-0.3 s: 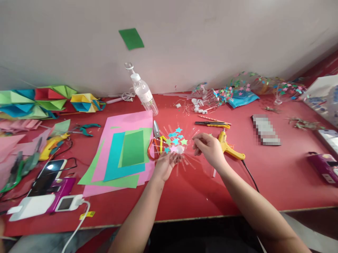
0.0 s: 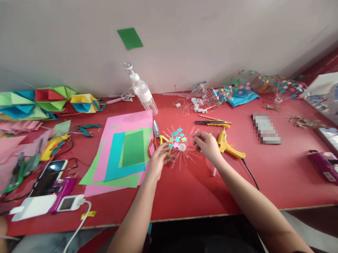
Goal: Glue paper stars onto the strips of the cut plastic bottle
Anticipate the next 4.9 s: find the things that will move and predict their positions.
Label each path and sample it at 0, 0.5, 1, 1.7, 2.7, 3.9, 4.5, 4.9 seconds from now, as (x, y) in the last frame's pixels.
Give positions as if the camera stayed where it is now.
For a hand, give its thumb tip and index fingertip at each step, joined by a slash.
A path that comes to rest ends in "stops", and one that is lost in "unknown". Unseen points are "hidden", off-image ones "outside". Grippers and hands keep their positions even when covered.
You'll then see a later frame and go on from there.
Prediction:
yellow hot glue gun: (226, 145) (226, 145) (226, 145) (226, 145) (225, 144) (222, 163) (221, 160) (221, 160)
small green paper star: hidden hidden hidden hidden (192, 152) (185, 142) stops
left hand: (169, 152)/(168, 144) (160, 155)/(160, 141) (157, 154)/(158, 141) (161, 144)/(161, 151) (192, 155)/(191, 159) (185, 146)/(186, 150) stops
right hand: (196, 139)/(194, 140) (195, 138)/(193, 137) (209, 134)/(207, 130) (203, 139)/(203, 143) (224, 148)/(220, 142) (210, 167)/(208, 168) (209, 166)/(208, 168) (208, 165)/(210, 169)

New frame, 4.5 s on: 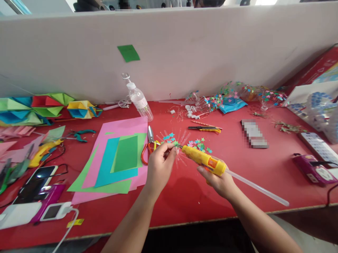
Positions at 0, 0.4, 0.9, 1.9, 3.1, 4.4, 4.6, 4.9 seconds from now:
cut plastic bottle with star-tipped strips: (175, 145) (175, 145) (175, 145) (175, 145) (166, 146) (168, 144) stops
yellow hot glue gun: (206, 160) (206, 161) (205, 160) (212, 148) stops
small green paper star: (176, 144) (176, 144) (176, 144) (177, 152) hidden (173, 153) stops
left hand: (176, 148)/(176, 152) (176, 148)/(176, 152) (176, 148)/(176, 152) (176, 153)/(177, 157) (168, 155)/(170, 150) (171, 152)/(173, 151) stops
right hand: (196, 167)/(197, 169) (195, 166)/(198, 170) (195, 167)/(201, 173) (217, 154)/(215, 148) (178, 151)/(175, 154) (178, 154)/(173, 153) (178, 159)/(173, 156) (179, 159)/(173, 156)

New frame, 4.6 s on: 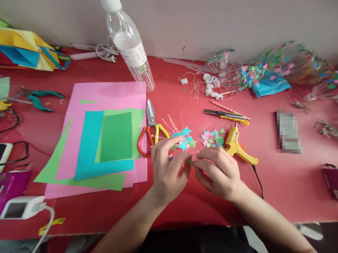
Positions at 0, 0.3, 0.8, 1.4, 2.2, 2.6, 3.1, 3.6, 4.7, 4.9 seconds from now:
cut plastic bottle with star-tipped strips: (185, 144) (185, 143) (185, 142) (185, 145) (188, 145) (188, 145) (191, 150) (191, 152) (191, 147) (192, 147)
small green paper star: (190, 161) (191, 160) (190, 160) hidden hidden (183, 152) hidden hidden (193, 153) (192, 153)
left hand: (186, 156)/(192, 157) (186, 156)/(192, 157) (187, 159)/(190, 158) (187, 157)/(190, 157) (187, 152)/(186, 155) (180, 151)/(183, 154) (184, 156)/(186, 157) (179, 154)/(183, 154) (189, 159)/(197, 154) (186, 158)/(195, 153)
right hand: (197, 166)/(192, 166) (197, 166)/(192, 165) (197, 161)/(195, 161) (196, 159)/(194, 159) (202, 156)/(198, 157) (205, 154)/(201, 153) (198, 164)/(196, 158) (201, 164)/(198, 161) (202, 156)/(203, 161) (203, 155)/(202, 158)

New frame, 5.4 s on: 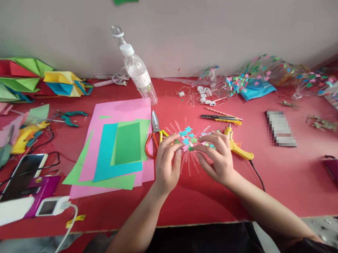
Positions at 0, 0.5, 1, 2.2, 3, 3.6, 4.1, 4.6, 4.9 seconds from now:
cut plastic bottle with star-tipped strips: (189, 144) (189, 145) (189, 145) (192, 140) (184, 138) stops
small green paper star: (191, 148) (183, 145) (183, 145) (195, 120) (189, 142) (183, 137) (188, 140) (190, 141) (188, 144)
left hand: (178, 151)/(185, 145) (188, 156)/(184, 144) (159, 148)/(164, 151) (187, 140)/(195, 139) (183, 141)/(183, 143) (180, 140)/(180, 139) (180, 140)/(178, 142) (182, 141)/(180, 145) (181, 139)/(179, 140)
right hand: (200, 152)/(195, 149) (215, 139)/(207, 137) (209, 148)/(205, 148) (209, 139)/(208, 141) (209, 144)/(206, 143) (198, 150)/(194, 154) (199, 149)/(198, 148) (206, 147)/(202, 147) (205, 148)/(199, 147)

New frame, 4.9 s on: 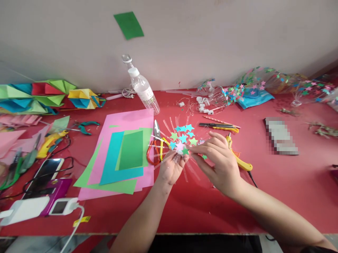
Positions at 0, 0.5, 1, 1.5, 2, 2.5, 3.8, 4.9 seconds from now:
small green paper star: (185, 151) (184, 155) (184, 149) (183, 148) (185, 147) (179, 143) (183, 148) (185, 149)
right hand: (195, 154)/(189, 153) (195, 153)/(189, 155) (197, 155)/(191, 152) (202, 155)/(197, 153) (195, 155)/(193, 152) (192, 157)/(193, 161) (194, 157)/(191, 161) (194, 156)/(194, 156)

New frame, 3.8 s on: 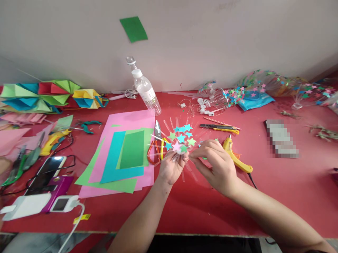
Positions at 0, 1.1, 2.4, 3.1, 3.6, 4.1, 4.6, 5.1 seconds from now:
right hand: (194, 157)/(191, 160) (194, 155)/(194, 155) (194, 156)/(192, 161) (193, 156)/(190, 160) (193, 157)/(188, 158) (199, 158)/(194, 160) (205, 154)/(198, 158) (204, 155)/(195, 159)

